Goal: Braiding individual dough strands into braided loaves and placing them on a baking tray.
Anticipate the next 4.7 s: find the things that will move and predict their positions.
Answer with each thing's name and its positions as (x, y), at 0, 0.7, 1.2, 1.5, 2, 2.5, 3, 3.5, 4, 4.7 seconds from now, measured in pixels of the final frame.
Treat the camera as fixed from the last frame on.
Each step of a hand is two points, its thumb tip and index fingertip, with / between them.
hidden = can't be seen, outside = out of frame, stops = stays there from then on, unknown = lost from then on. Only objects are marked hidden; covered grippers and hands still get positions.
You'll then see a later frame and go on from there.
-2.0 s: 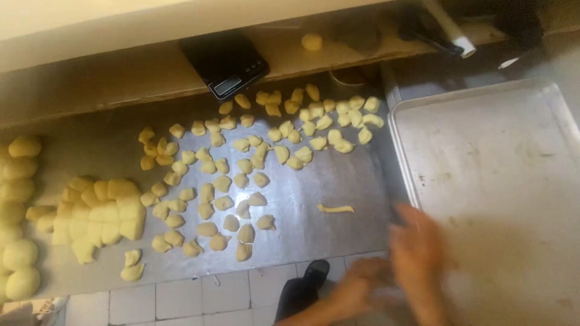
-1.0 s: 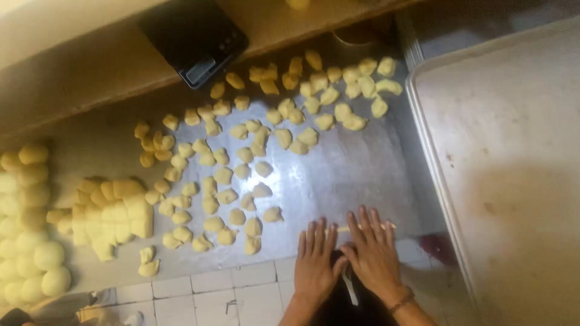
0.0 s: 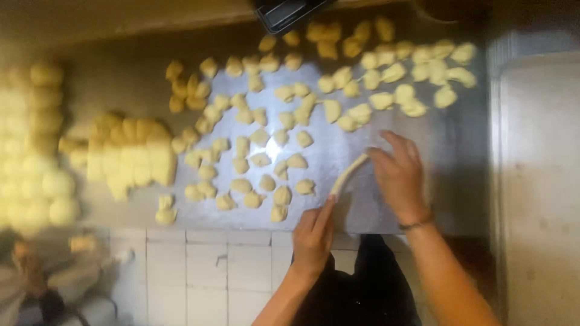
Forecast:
metal baking tray: (544, 190) (544, 190) (544, 190) (544, 190) (544, 190) (544, 190) (544, 190) (544, 190) outside outside
dough strand: (349, 172) (324, 199) stops
dough strand: (305, 187) (302, 203) (371, 194) (381, 203) (400, 219) (403, 204) (403, 204) (426, 199) (426, 199) (396, 232)
left hand: (327, 217)/(329, 194) (289, 254)/(281, 234) (296, 238)/(289, 219) (355, 217)/(358, 196) (383, 207)/(388, 188) (402, 194)/(406, 171) (403, 198)/(407, 172) (447, 181)/(433, 150) (560, 206)/(514, 169) (357, 240)/(363, 223)
right hand: (374, 159)/(370, 152) (308, 202)/(304, 176) (357, 188)/(393, 164) (384, 159)/(411, 138) (423, 219)/(434, 202) (401, 186)/(424, 163) (402, 192)/(419, 168) (422, 224)/(445, 206) unknown

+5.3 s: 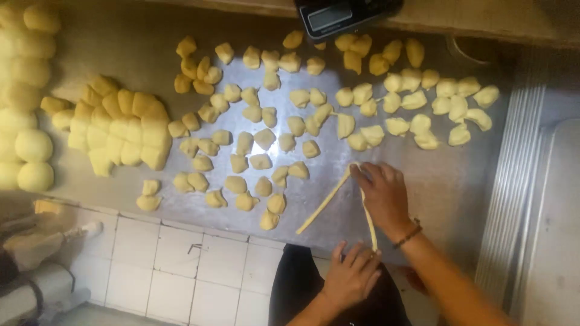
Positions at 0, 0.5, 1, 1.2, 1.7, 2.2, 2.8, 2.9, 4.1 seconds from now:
dough strand: (369, 213) (375, 216) (375, 216) (375, 216) (375, 216) (375, 216) (375, 216) (375, 216) (361, 203)
dough strand: (299, 170) (303, 172) (402, 205) (401, 251) (425, 213) (421, 240) (407, 228) (409, 239) (342, 213)
left hand: (377, 272)/(377, 252) (364, 276)/(367, 258) (342, 263)/(345, 243) (351, 251)/(356, 235) (404, 211)/(425, 201) (419, 238)/(423, 203) (371, 223)/(374, 211) (378, 247)/(380, 234) (299, 211)/(295, 208)
right hand: (365, 180)/(353, 162) (314, 180)/(317, 150) (409, 197)/(443, 179) (381, 244)/(416, 221) (453, 244)/(463, 221) (417, 252)/(440, 224) (448, 257)/(458, 242) (454, 243)/(452, 233) (371, 238)/(379, 231)

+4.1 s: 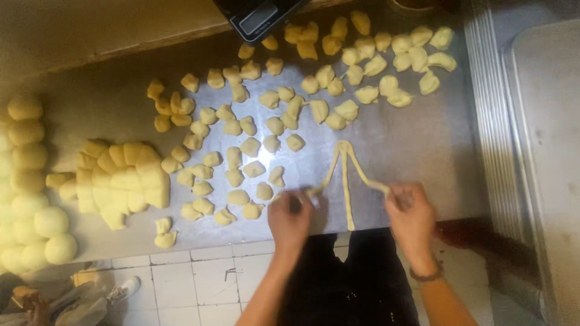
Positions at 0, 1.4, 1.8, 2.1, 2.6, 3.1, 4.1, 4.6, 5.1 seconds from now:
braided dough loaf: hidden (347, 157) (340, 166) (343, 163) (346, 171) (356, 173) (358, 156) (366, 150) (571, 42)
left hand: (307, 197)/(304, 196) (326, 180)/(323, 168) (358, 200)/(354, 189) (331, 193)/(329, 183) (350, 205)/(347, 195) (345, 202)/(342, 193) (361, 172)/(352, 181) (376, 163)/(362, 159) outside
right hand: (380, 202)/(386, 195) (360, 183)/(368, 174) (367, 178)/(371, 172) (342, 190)/(345, 180) (355, 193)/(358, 189) (365, 212)/(355, 197) (418, 142)/(412, 126) (380, 129)/(373, 127) outside

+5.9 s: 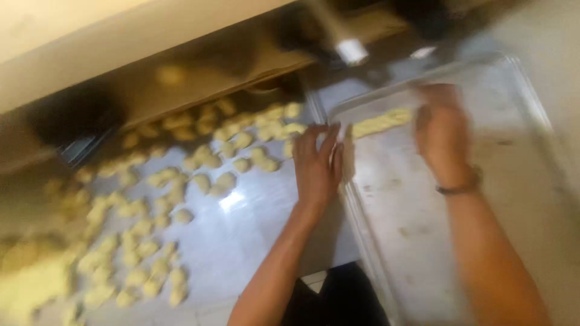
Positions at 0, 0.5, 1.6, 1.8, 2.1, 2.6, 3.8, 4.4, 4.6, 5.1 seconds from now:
dough strand: (269, 164) (269, 202) (257, 255) (253, 283) (254, 317) (238, 278) (167, 305) stops
dough strand: (169, 251) (169, 251) (169, 251) (169, 251) (169, 251) (169, 251) (257, 303) (224, 273) (242, 263) (246, 291)
left hand: (337, 152)/(334, 129) (263, 306)/(258, 287) (232, 264)/(236, 251) (227, 286)/(224, 267) (255, 304)/(247, 274) (204, 306)/(204, 282) outside (221, 293)/(209, 266) (228, 269)/(227, 242) (263, 287)/(245, 258)
right hand: (418, 113)/(410, 93) (274, 219)/(271, 209) (281, 268)/(272, 251) (276, 279)/(275, 260) (256, 305)/(255, 274) (280, 268)/(276, 254) (245, 314)/(248, 281) (219, 230)/(225, 201) (255, 258)/(246, 229) (261, 288)/(260, 259)

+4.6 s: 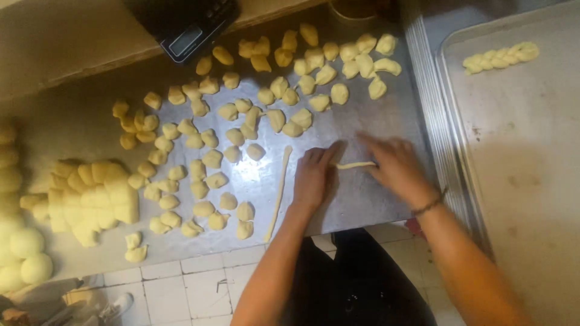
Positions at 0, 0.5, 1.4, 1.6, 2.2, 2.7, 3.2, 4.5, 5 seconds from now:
dough strand: (355, 165) (361, 192) (320, 184) (313, 195) (320, 199) stops
dough strand: (246, 211) (246, 211) (246, 211) (246, 211) (318, 166) (348, 169) (371, 170) (390, 150) (329, 179)
small dough piece: (245, 229) (245, 229) (245, 229) (245, 229) (183, 245) (163, 225) stops
left hand: (327, 174)/(331, 146) (361, 195)/(346, 165) (349, 230)/(344, 214) (345, 250)/(340, 230) (203, 242)/(187, 239) (248, 234)/(231, 220) (353, 185)/(351, 146) (360, 160)/(364, 133) (346, 220)/(338, 220)
right hand: (364, 164)/(360, 132) (373, 191)/(371, 164) (313, 150)/(304, 144) (304, 157)/(294, 151) (348, 163)/(335, 156) (344, 192)/(359, 162) (369, 131)/(389, 95) (412, 157)/(415, 133) (339, 143)/(329, 138)

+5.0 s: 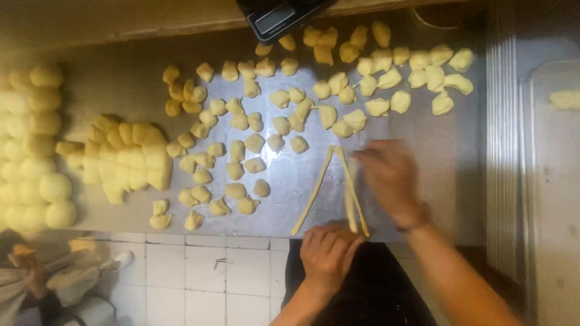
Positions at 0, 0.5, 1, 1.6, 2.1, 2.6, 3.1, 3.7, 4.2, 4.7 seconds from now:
dough strand: (314, 192) (314, 192) (306, 181) hidden hidden hidden hidden hidden hidden hidden
dough strand: (353, 192) (353, 192) (338, 181) hidden hidden hidden hidden hidden hidden hidden
dough strand: (350, 195) (335, 198) (329, 192) hidden hidden hidden hidden hidden hidden hidden
left hand: (360, 238)/(353, 236) (341, 259)/(339, 240) (279, 208)/(273, 205) (352, 212)/(350, 176) (309, 171)/(304, 168) (294, 170)/(289, 158) (296, 187)/(290, 177) (332, 219)/(330, 202) (327, 195)/(325, 189) (310, 201)/(309, 186)
right hand: (365, 161)/(357, 154) (342, 157)/(326, 148) (358, 199)/(366, 195) (382, 137)/(392, 139) (373, 173)/(380, 163) (317, 195)/(327, 179) (315, 195)/(318, 187) (331, 200)/(326, 185) (335, 185)/(338, 179) (324, 208)/(309, 192)

